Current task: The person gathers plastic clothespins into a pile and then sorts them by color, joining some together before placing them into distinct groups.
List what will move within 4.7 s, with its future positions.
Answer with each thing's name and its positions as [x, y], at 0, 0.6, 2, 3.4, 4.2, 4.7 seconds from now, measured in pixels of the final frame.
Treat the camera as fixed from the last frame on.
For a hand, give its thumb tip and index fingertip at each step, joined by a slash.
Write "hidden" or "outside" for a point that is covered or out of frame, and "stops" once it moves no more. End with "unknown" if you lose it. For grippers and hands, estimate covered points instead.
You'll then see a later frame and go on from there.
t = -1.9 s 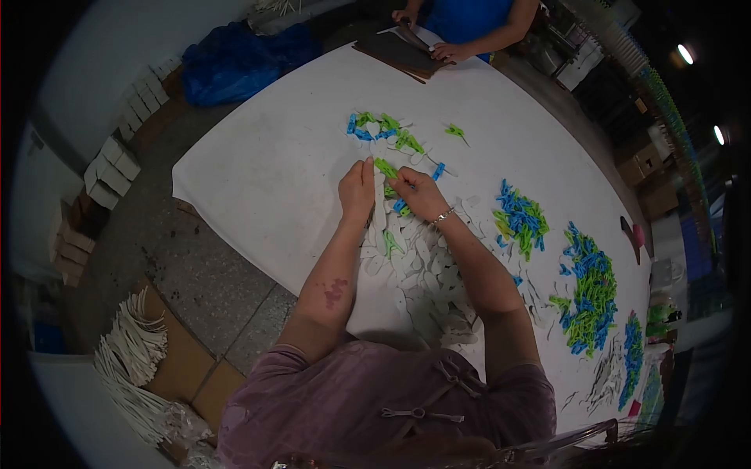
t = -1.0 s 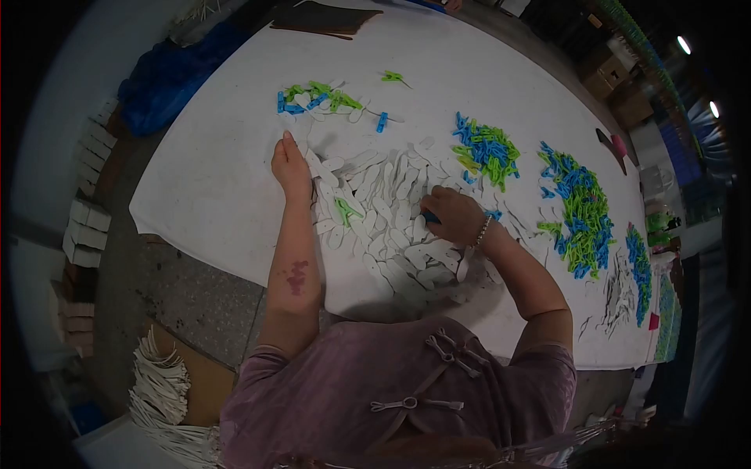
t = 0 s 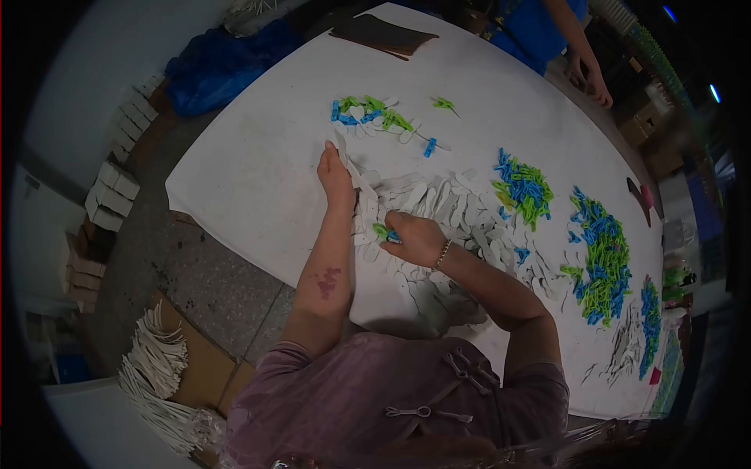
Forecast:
bunch of mostly green clothespins: [394, 121] [394, 121] [384, 123] [391, 142] [411, 109] [388, 127]
flat white strips: hidden hidden [358, 144] [373, 140] [352, 130] [342, 125]
left hand: [328, 142]/[347, 148] [378, 158]/[373, 166] [338, 136]/[341, 148] [375, 146]/[376, 154] [356, 135]/[361, 144] [347, 136]/[353, 144]
right hand: [385, 245]/[395, 225] [459, 161]/[463, 148] [380, 111]/[388, 119] [387, 111]/[375, 116] [401, 88]/[391, 89] [391, 98]/[378, 105]

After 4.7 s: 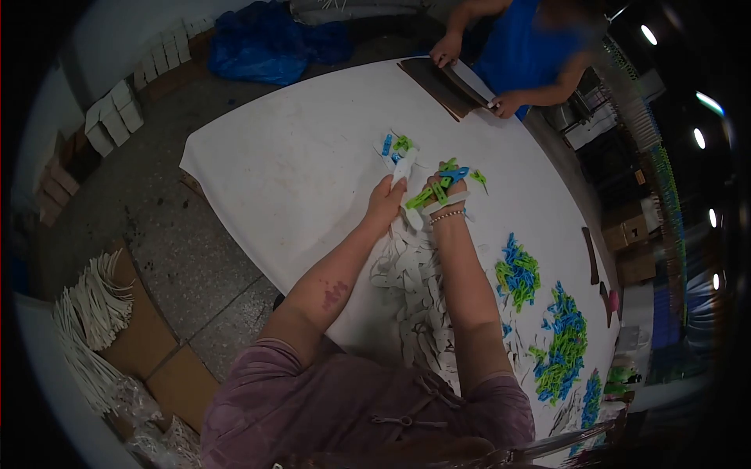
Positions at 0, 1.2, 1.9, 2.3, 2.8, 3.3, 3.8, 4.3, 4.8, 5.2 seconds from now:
green clothespin with white strip: [479, 177] [479, 177] [479, 177] [479, 177] [479, 177] [452, 188] [419, 201] hidden hidden hidden
blue clothespin with white strip: [464, 214] [464, 214] [464, 214] [443, 200] [501, 237] hidden hidden hidden hidden hidden
bunch of mostly green clothespins: [439, 185] [460, 189] [514, 259] hidden hidden hidden hidden hidden hidden hidden
flat white strips: [404, 168] [414, 196] [416, 203] [410, 196] hidden hidden hidden hidden hidden hidden
left hand: [405, 181]/[406, 190] [423, 200]/[423, 201] [424, 208]/[422, 201] [423, 197]/[421, 189] [428, 211]/[416, 213] [426, 209]/[421, 206] [418, 195]/[413, 204] [430, 207]/[412, 212] [422, 201]/[412, 209] [406, 185]/[403, 195]
right hand: [455, 162]/[442, 164] [483, 166]/[469, 176] [522, 236]/[530, 241] [445, 201]/[451, 212] [494, 238]/[504, 243] [461, 177]/[468, 172] [427, 183]/[421, 189] [394, 164]/[412, 134] [387, 141]/[402, 139] [392, 149]/[403, 151]

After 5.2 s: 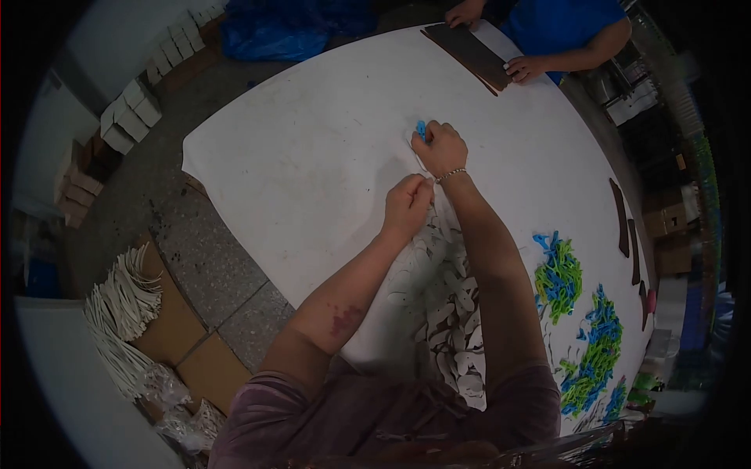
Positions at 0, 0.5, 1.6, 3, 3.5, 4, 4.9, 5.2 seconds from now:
small cluster of blue and green clothespins: [425, 132] [471, 242] [568, 325] [574, 351] [568, 349] [578, 341] hidden hidden
flat white strip: hidden hidden [558, 333] [575, 370] [566, 346] [554, 361] hidden hidden
blue clothespin: hidden hidden hidden hidden hidden hidden [544, 357] [553, 344]
pile of white strips: [446, 305] [446, 305] [446, 305] [446, 305] [446, 305] [446, 305] [482, 319] [472, 307]
left hand: [430, 184]/[427, 195] [468, 216]/[467, 229] [584, 312]/[574, 308] [568, 381]/[581, 354] [564, 361]/[544, 357] [553, 377]/[528, 371] [477, 400]/[500, 380] [471, 387]/[489, 378]
right hand: [416, 134]/[429, 136] [468, 248]/[483, 245] [577, 323]/[580, 314] [590, 345]/[586, 330] [586, 352]/[582, 337] [587, 344]/[583, 334] [572, 342]/[575, 329] [549, 352]/[556, 337]

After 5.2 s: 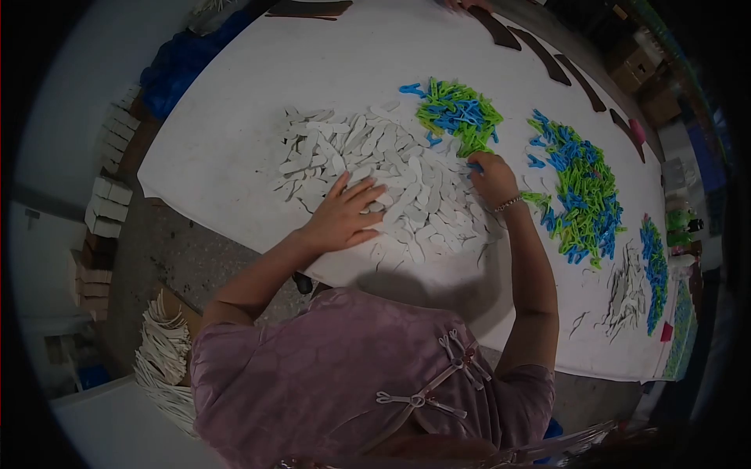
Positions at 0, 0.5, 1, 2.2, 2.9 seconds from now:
pile of white strips: [381, 178] [346, 167] [326, 154] [323, 132] [302, 122]
left hand: [372, 233]/[383, 215] [321, 162]/[308, 123] [299, 182]/[279, 144] [288, 153]/[282, 146] [279, 164]/[267, 141]
right hand: [474, 177]/[472, 158] [422, 295]/[418, 242] [343, 242]/[339, 200] [315, 260]/[312, 256] [315, 256]/[311, 252]

